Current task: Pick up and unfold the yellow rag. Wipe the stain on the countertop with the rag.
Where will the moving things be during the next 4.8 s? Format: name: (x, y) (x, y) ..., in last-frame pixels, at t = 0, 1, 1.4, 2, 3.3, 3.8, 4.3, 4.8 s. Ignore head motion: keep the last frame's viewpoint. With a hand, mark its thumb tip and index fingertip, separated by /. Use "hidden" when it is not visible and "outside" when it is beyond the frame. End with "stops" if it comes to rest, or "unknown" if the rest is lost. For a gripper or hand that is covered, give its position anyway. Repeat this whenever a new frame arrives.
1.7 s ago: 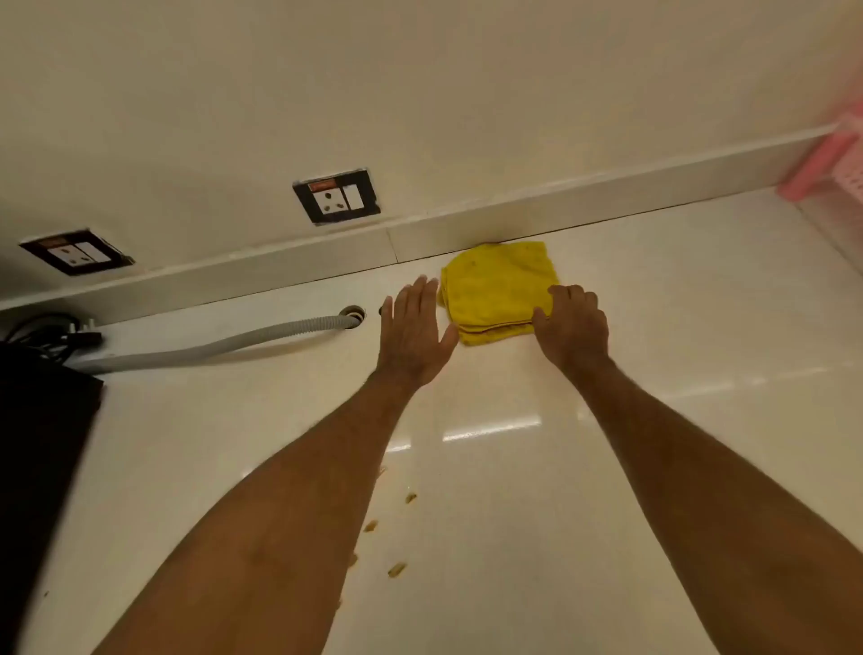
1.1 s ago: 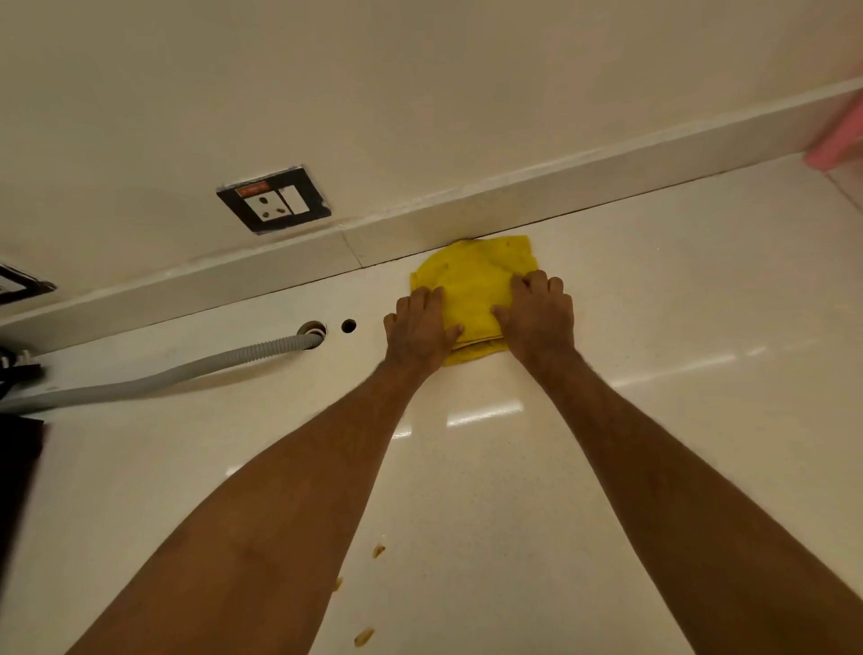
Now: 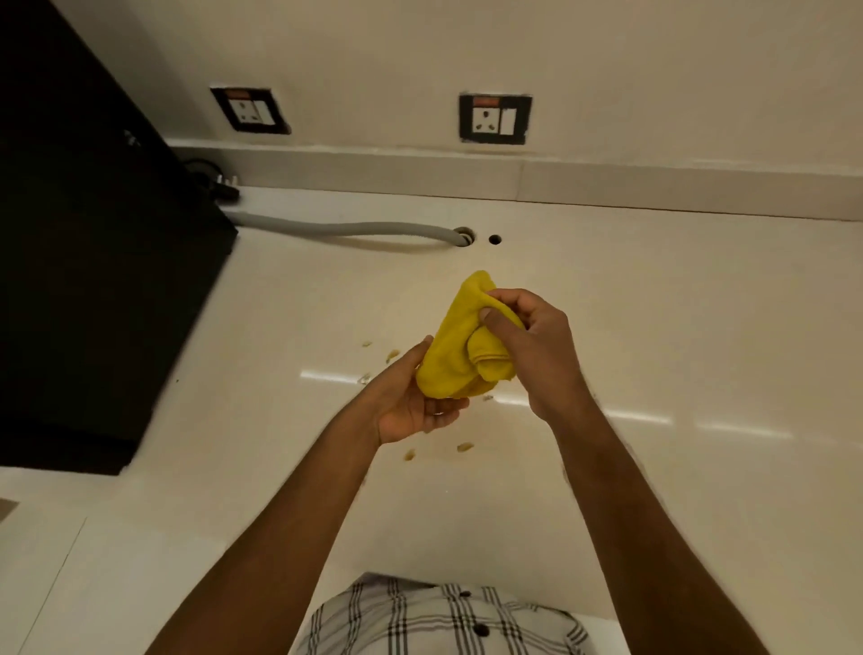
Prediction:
yellow rag: (467, 339) (332, 455) (343, 452) (359, 398) (468, 348) (398, 475) (530, 354) (371, 431)
left hand: (427, 343)/(451, 365) (291, 441)/(281, 425) (284, 415)/(271, 382) stops
right hand: (479, 311)/(479, 296) (351, 466)/(371, 438) (295, 459)/(323, 412) (315, 401)/(330, 363) (423, 344)/(450, 320) (362, 482)/(381, 435) (485, 343)/(515, 323) (332, 449)/(350, 405)

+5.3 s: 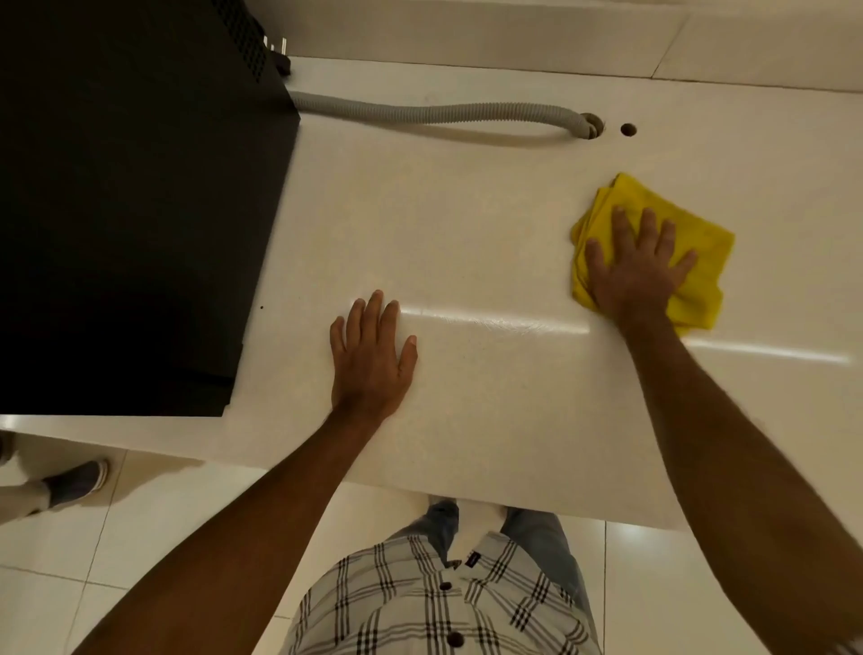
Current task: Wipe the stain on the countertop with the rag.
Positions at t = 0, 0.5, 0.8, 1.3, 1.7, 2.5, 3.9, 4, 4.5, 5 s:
yellow rag: (651, 254) (465, 302) (526, 426) (458, 275) (517, 214) (557, 407) (640, 237) (544, 231) (504, 383) (502, 388)
left hand: (406, 338)/(387, 309) (404, 335)/(388, 310) (404, 335)/(387, 309) (402, 340)/(386, 307) (401, 339)/(386, 307) (400, 343)/(385, 311) (401, 341)/(385, 308) (400, 341)/(386, 308) (425, 338)/(409, 314) (460, 329)/(452, 337)
right hand: (596, 247)/(622, 221) (422, 327)/(429, 282) (469, 447)/(480, 393) (409, 282)/(416, 244) (477, 223)/(490, 191) (516, 407)/(539, 361) (571, 225)/(602, 201) (494, 230)/(518, 200) (458, 385)/(473, 340) (553, 351)/(554, 341)

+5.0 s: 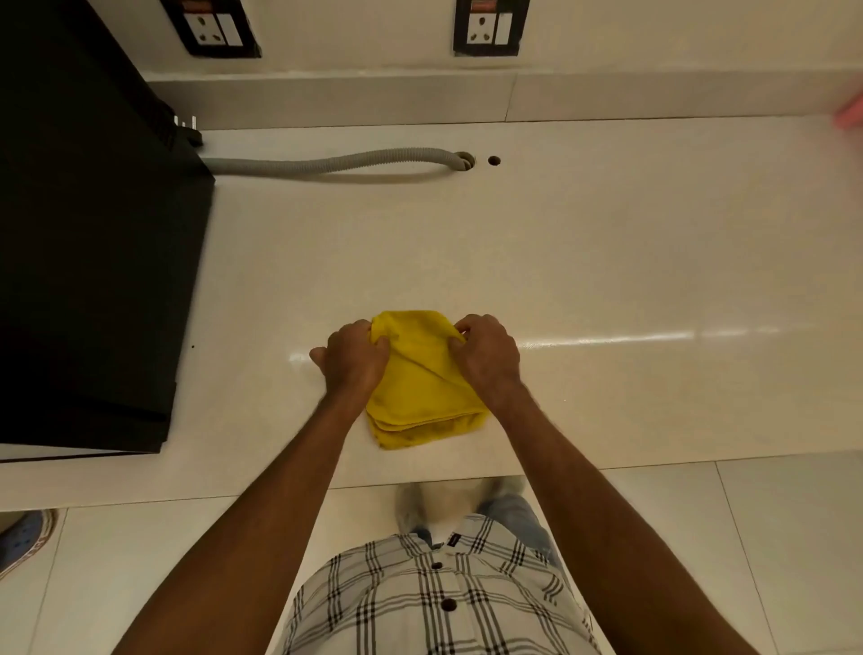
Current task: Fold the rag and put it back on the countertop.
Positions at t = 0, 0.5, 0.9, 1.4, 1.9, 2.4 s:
yellow rag: (422, 378) (530, 261) (626, 173) (616, 144) (589, 157) (597, 151)
left hand: (377, 333)/(372, 343) (494, 229)/(488, 235) (588, 145)/(581, 148) (581, 115)/(574, 121) (588, 175)/(573, 151) (575, 169)/(562, 142)
right hand: (457, 337)/(459, 331) (587, 232)/(587, 223) (684, 150)/(683, 140) (662, 112)/(658, 108) (602, 164)/(614, 149) (609, 161)/(624, 141)

